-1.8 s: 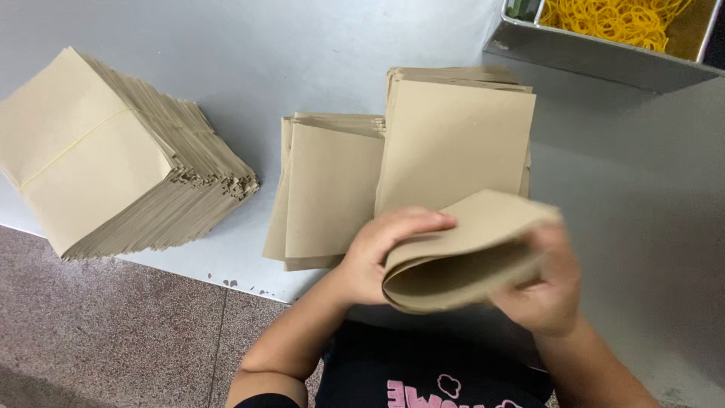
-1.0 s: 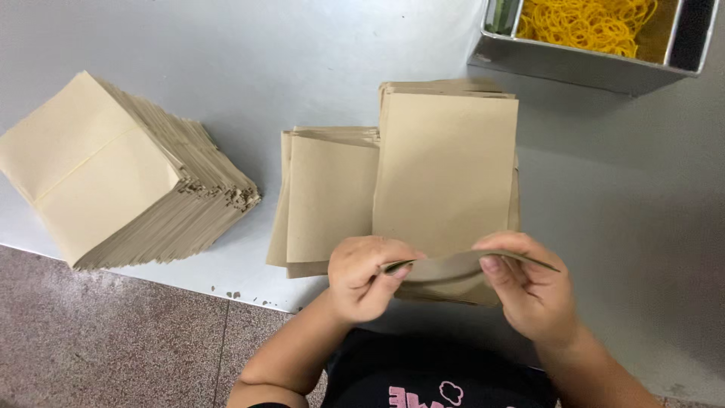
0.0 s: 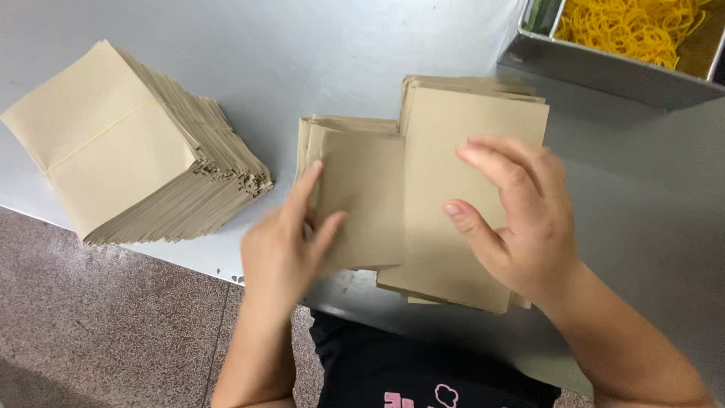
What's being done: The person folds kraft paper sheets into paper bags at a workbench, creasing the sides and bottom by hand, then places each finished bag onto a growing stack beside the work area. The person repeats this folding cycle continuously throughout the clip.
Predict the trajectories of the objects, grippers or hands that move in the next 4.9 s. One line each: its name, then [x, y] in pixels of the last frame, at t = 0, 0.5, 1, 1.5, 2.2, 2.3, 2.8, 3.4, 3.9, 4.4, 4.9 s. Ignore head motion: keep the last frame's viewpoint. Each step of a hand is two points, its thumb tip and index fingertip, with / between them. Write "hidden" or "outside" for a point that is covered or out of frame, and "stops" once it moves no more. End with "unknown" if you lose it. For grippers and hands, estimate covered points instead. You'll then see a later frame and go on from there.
stack of folded kraft papers: [346, 190] [347, 192] [425, 212] [509, 239] [514, 219] [522, 225] [547, 239] [324, 193] [325, 154] stops
left hand: [342, 228]/[309, 171] [332, 178]/[318, 164] [340, 280]/[333, 207] [481, 283]/[411, 147] [457, 255]/[436, 197] [464, 238]/[441, 206] [467, 277]/[468, 247] [311, 187]/[289, 165] [409, 300]/[413, 282] [404, 289]/[407, 274] [398, 296]/[410, 276]
right hand: [443, 203]/[457, 158] [429, 268]/[422, 236] [476, 297]/[526, 148] [521, 278]/[582, 193] [386, 263]/[452, 159] [394, 260]/[452, 198] [455, 274]/[505, 287] [444, 314]/[451, 268] [449, 306]/[447, 267] [453, 302]/[451, 271] [444, 305]/[440, 259]

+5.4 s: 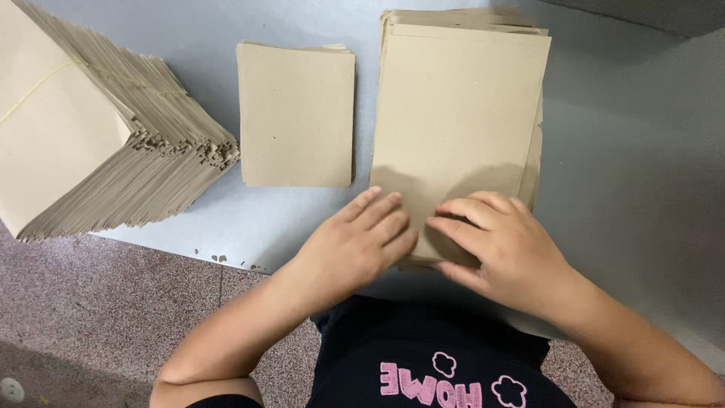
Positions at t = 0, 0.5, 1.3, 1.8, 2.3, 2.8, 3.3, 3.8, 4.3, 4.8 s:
stack of folded kraft papers: [297, 116] [297, 116] [297, 116] [297, 116] [297, 116] [297, 116] [324, 119] stops
kraft paper sheet: [457, 142] [456, 146] [447, 116] [446, 115] [433, 124] [299, 119] [327, 122] [321, 118] stops
kraft paper sheet: hidden hidden hidden hidden hidden [459, 142] [459, 142] [459, 142] [460, 137] [438, 152]
left hand: [387, 252]/[408, 227] [378, 215]/[403, 197] [394, 150]/[391, 119] [405, 159]/[377, 97] [395, 182]/[402, 163] [249, 127]/[256, 94] [308, 106]/[254, 48] [398, 259]/[410, 236] [401, 261]/[400, 240] [389, 211]/[386, 198]
right hand: [439, 270]/[432, 220] [492, 235]/[483, 205] [499, 142]/[540, 93] [448, 228]/[459, 170] [455, 264]/[453, 231] [456, 265]/[453, 232] [461, 265]/[455, 231] [467, 259]/[464, 241] [473, 243]/[466, 235] [497, 273]/[491, 225]

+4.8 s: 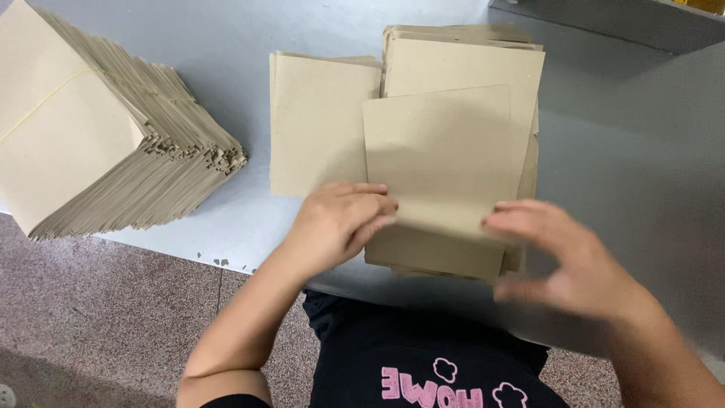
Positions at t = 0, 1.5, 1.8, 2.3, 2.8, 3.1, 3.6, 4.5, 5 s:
kraft paper sheet: [438, 161] [434, 147] [329, 118] [324, 122] [324, 122] [324, 122] [324, 122] [324, 122] [319, 134]
left hand: [390, 218]/[387, 205] [384, 197]/[378, 145] [274, 151]/[271, 142] [397, 269]/[402, 258] [388, 260]/[387, 257] [385, 265]/[387, 256] [376, 231]/[404, 207] [403, 171]/[395, 146] [295, 130]/[249, 86]
right hand: [496, 280]/[490, 233] [505, 229]/[517, 192] [434, 274]/[434, 243] [442, 276]/[434, 239] [441, 267]/[433, 239] [437, 274]/[432, 238] [458, 279]/[449, 263] [497, 167]/[520, 129] [501, 170]/[509, 145]

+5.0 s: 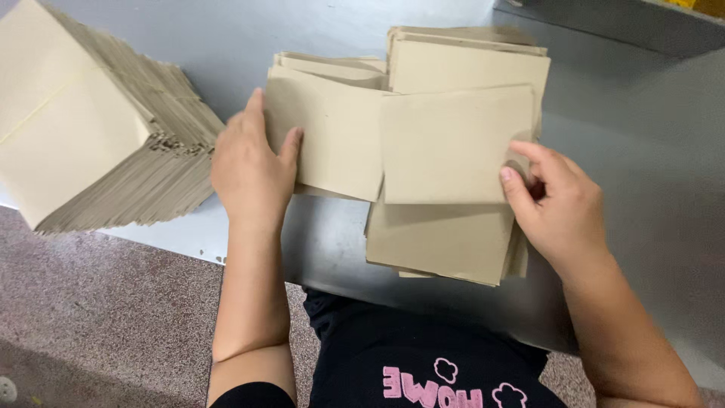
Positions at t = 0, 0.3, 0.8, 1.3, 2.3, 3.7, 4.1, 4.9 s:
kraft paper sheet: [323, 134] [326, 137] [234, 108] [321, 126] [328, 134] hidden hidden hidden
kraft paper sheet: [458, 146] [464, 147] [464, 147] [457, 150] [460, 146] [331, 145] stops
left hand: [299, 130]/[254, 85] [311, 166]/[285, 115] [235, 194]/[224, 190] [288, 148]/[273, 145] [413, 231]/[419, 185] [309, 159]/[265, 99] [362, 212]/[362, 173] [425, 242]/[387, 176]
right hand: [503, 172]/[512, 148] [509, 174]/[517, 152] [508, 177]/[518, 154] [478, 208]/[479, 185] [456, 253]/[461, 196] [434, 269]/[431, 236] [450, 266]/[442, 250] [461, 250]/[453, 235]

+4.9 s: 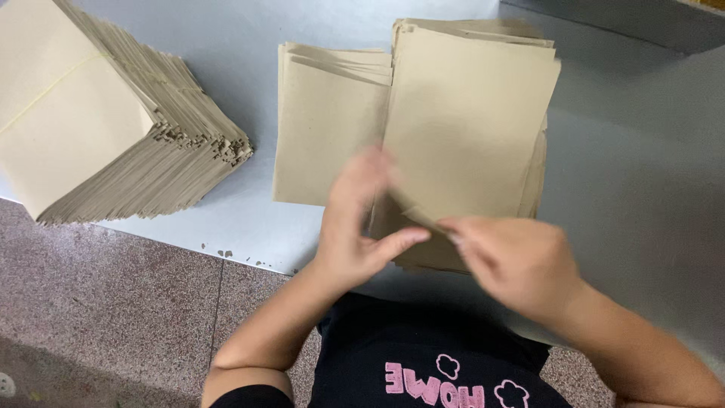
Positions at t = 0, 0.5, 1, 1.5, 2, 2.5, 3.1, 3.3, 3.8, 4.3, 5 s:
kraft paper sheet: [467, 142] [451, 217] [445, 244] [537, 228] [306, 126] [317, 132] stops
kraft paper sheet: hidden [464, 145] [464, 145] [464, 145] [464, 145] [464, 145] [463, 147] [464, 147] [463, 148] [416, 218] [453, 230]
left hand: [429, 236]/[391, 169] [429, 229]/[418, 210] [426, 234]/[430, 223] [402, 253]/[389, 254] [267, 130]/[248, 106] [403, 269]/[412, 239] [397, 254]/[398, 242] [391, 253]/[398, 243] [405, 254]/[401, 243] [421, 258]/[427, 201] [416, 230]/[405, 231]
right hand: [464, 246]/[456, 231] [499, 216]/[513, 162] [510, 213]/[514, 183] [645, 179]/[626, 186] [437, 259]/[442, 228] [436, 271]/[434, 241] [438, 266]/[432, 239] [440, 268]/[432, 238] [435, 266]/[433, 235] [486, 235]/[495, 221] [498, 216]/[518, 187]

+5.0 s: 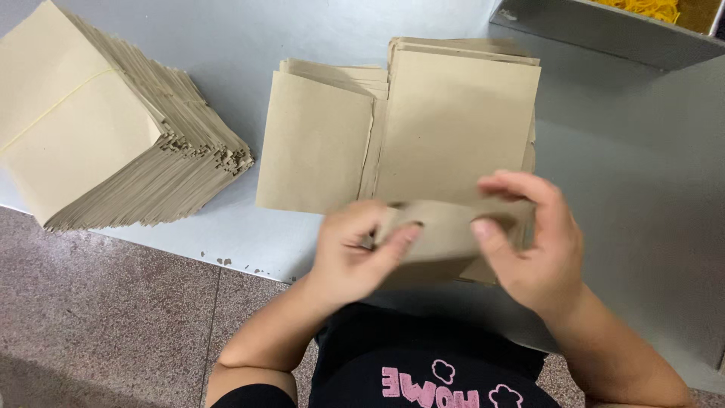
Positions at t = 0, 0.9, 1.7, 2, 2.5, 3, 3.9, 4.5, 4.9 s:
kraft paper sheet: [447, 238] [330, 138] [308, 134] stops
kraft paper sheet: [457, 153] [457, 153] [460, 156] [461, 152] [462, 157] [461, 157] [461, 157] [457, 236] [444, 220]
left hand: [412, 239]/[400, 240] [272, 166]/[237, 126] [389, 267]/[406, 237] [388, 250]/[392, 238] [381, 259]/[393, 239] [389, 272]/[395, 243] [387, 250]/[400, 233] [416, 267]/[415, 230] [407, 233]/[404, 205]
right hand: [491, 225]/[509, 197] [481, 229]/[505, 194] [426, 273]/[421, 235] [429, 271]/[422, 232] [431, 274]/[422, 232] [430, 275]/[424, 232] [418, 280]/[419, 229] [502, 240]/[559, 181] [488, 223]/[475, 202]

